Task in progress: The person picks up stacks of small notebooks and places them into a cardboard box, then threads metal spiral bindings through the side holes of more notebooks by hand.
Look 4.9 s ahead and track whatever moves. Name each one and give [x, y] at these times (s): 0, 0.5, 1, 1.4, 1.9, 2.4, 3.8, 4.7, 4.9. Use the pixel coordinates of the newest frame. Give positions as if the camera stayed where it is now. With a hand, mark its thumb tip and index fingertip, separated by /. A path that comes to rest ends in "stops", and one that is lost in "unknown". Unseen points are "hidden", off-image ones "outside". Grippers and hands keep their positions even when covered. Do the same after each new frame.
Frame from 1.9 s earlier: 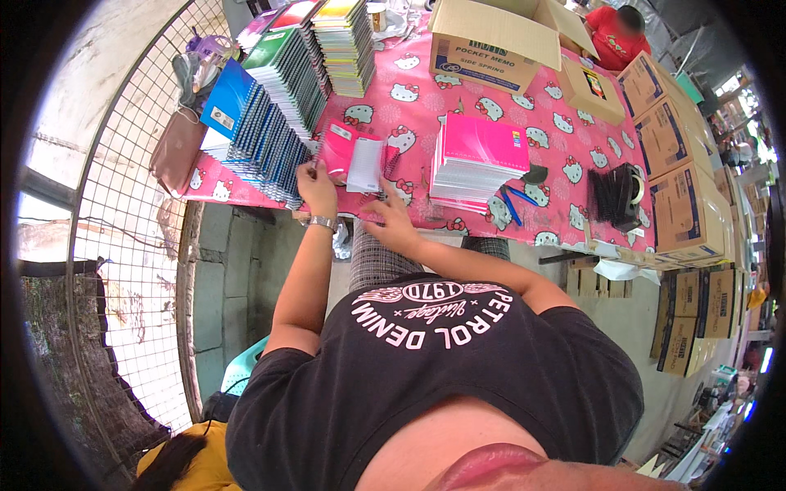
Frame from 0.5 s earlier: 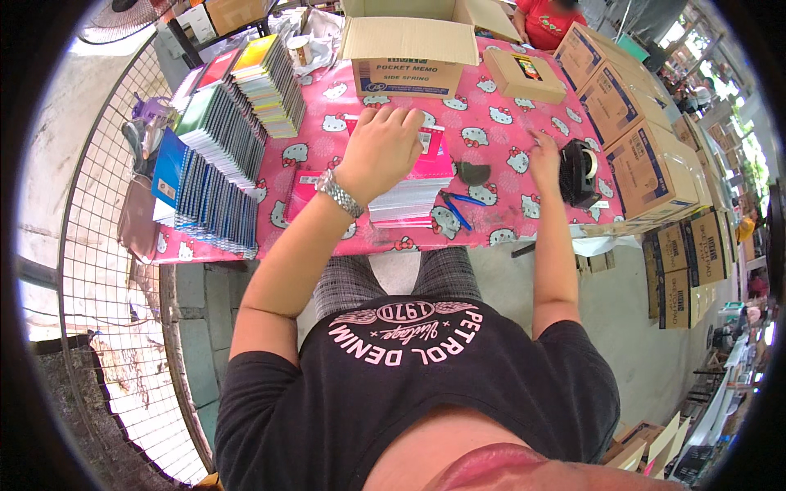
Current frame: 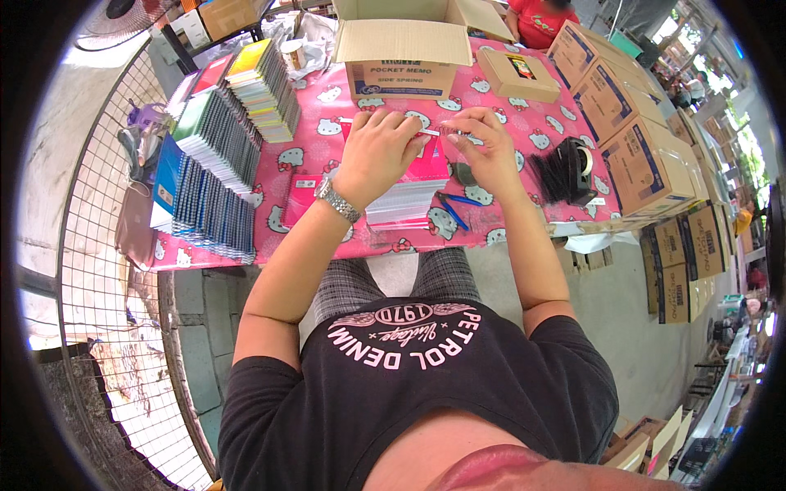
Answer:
dark green rubbing pad: [463, 174] [463, 174] [458, 170] [443, 126] [453, 125] [405, 115] [456, 182] stops
pink pocket notebook: [403, 141] [402, 145] [407, 149] [409, 152] [407, 153] [403, 151] [384, 137] [286, 154] [307, 206]
black spiral coil: [459, 133] [464, 133] [475, 164] [471, 162] [457, 151] [431, 141] [374, 120] [327, 197] [322, 206]
left hand: [424, 140]/[412, 131] [432, 144]/[433, 127] [427, 148]/[419, 131] [428, 160]/[407, 134] [425, 159]/[406, 130] [396, 142]/[383, 118] [371, 130]/[369, 121] [307, 156]/[310, 158] [314, 180]/[314, 169]
right hand: [455, 134]/[449, 121] [453, 135]/[450, 121] [453, 169]/[466, 157] [458, 134]/[431, 127] [477, 125]/[440, 118] [417, 123]/[404, 114] [380, 116]/[387, 110] [527, 157]/[532, 158] [527, 181]/[536, 178]

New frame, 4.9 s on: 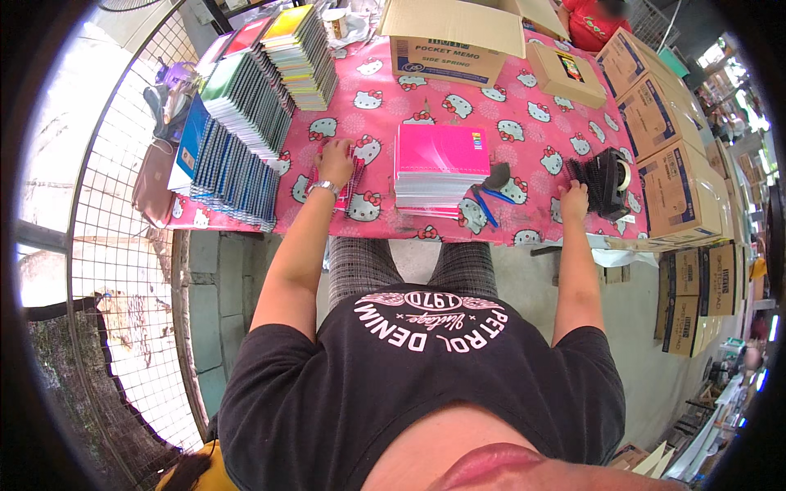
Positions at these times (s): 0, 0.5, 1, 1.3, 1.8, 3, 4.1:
dark green rubbing pad: [497, 176] [497, 176] [497, 176] [497, 176] [497, 176] [497, 176] [508, 112]
black spiral coil: hidden [581, 150] [515, 137] [516, 143] [516, 145] [514, 148] [508, 141]
left hand: [347, 151]/[348, 141] [455, 177]/[461, 161] [469, 134]/[466, 120] [471, 136]/[467, 123] [477, 135]/[472, 125] [485, 147]/[488, 128] [473, 148]/[459, 117]
right hand: [562, 186]/[572, 184] [577, 150]/[577, 141] [508, 143]/[505, 125] [509, 148]/[507, 140] [508, 145]/[508, 136] [511, 154]/[507, 126] [527, 118]/[488, 107]

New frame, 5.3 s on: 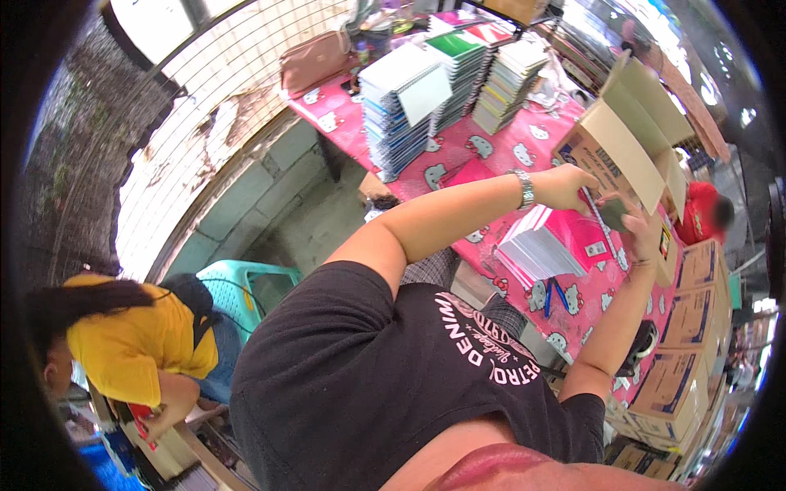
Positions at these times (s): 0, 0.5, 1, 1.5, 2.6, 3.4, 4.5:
dark green rubbing pad: [613, 214] [575, 277] [577, 276] [580, 276] [580, 276] [580, 276] [574, 281]
pink pocket notebook: [582, 228] [582, 225] [580, 211] [588, 180] [487, 185] stops
black spiral coil: [603, 230] [607, 208] [594, 197] [607, 167] [501, 201] hidden hidden
black spiral coil: hidden hidden hidden hidden [616, 324] [619, 266] [619, 275]
left hand: [587, 218]/[595, 201] [587, 194]/[582, 191] [568, 200]/[569, 194] [563, 178]/[577, 163] [558, 256]/[565, 245] [584, 217]/[588, 210] [603, 249]/[603, 241]
right hand: [627, 220]/[605, 202] [572, 272]/[575, 269] [582, 213]/[590, 209] [568, 186]/[573, 186] [612, 335]/[617, 333] [612, 261]/[618, 247] [585, 261]/[593, 263]

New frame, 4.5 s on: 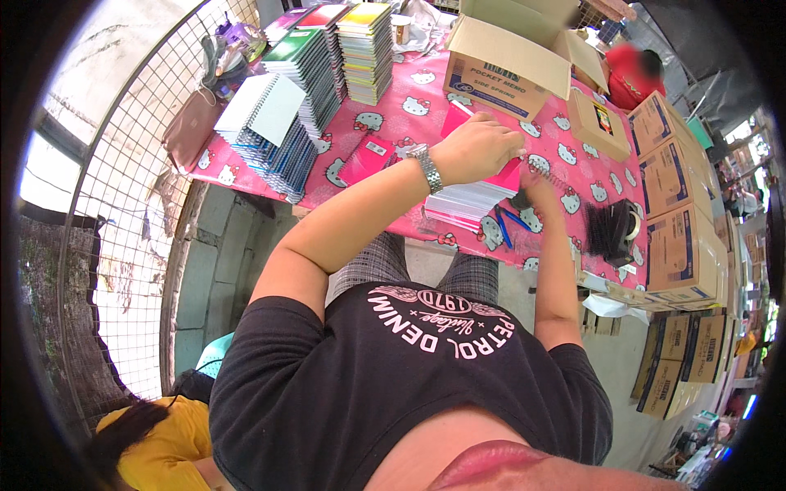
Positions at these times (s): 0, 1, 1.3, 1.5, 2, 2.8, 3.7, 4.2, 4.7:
dark green rubbing pad: [521, 198] [542, 152] [501, 133] [492, 127] [501, 138] [515, 193] stops
pink pocket notebook: [481, 147] [479, 160] [482, 153] [481, 151] [481, 148] [472, 139] [397, 94] [380, 160] [380, 160]
stack of unbound pink notebooks: [473, 187] [473, 187] [473, 187] [473, 187] [473, 187] [473, 187] [473, 187] [473, 187] [468, 164]
black spiral coil: [548, 176] [526, 183] [508, 157] [502, 150] [490, 136] [480, 123] [397, 91] [384, 167] [384, 167]
left hand: [516, 160]/[512, 151] [495, 170]/[487, 142] [478, 147]/[473, 123] [473, 144]/[468, 123] [464, 129]/[459, 116] [457, 134]/[459, 122] [385, 83]/[388, 75] [398, 116]/[399, 104] [477, 144]/[471, 152]
right hand: [520, 174]/[530, 172] [542, 160]/[515, 136] [526, 146]/[500, 128] [504, 141]/[491, 123] [504, 143]/[502, 137] [460, 135]/[468, 130] [519, 136]/[524, 125] [545, 199]/[563, 183] [485, 194]/[498, 130]

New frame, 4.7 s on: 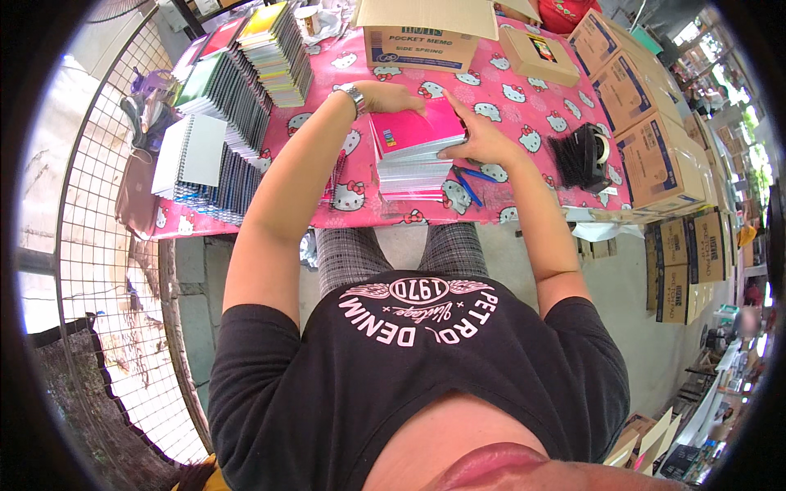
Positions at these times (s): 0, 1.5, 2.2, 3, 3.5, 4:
pink pocket notebook: hidden [406, 134] [419, 117] stops
stack of unbound pink notebooks: [419, 135] [416, 161] stops
black spiral coil: hidden hidden [561, 147] [479, 111] [475, 118] [490, 123]
left hand: [424, 110]/[420, 119] [407, 165]/[409, 143] [428, 114]/[426, 97] [459, 119]/[440, 99] [452, 120]/[448, 97] [445, 121]/[441, 105]
right hand: [446, 161]/[444, 90] [434, 109]/[432, 109] [565, 150]/[564, 144] [475, 114]/[470, 95] [473, 129]/[465, 105] [470, 131]/[478, 124]

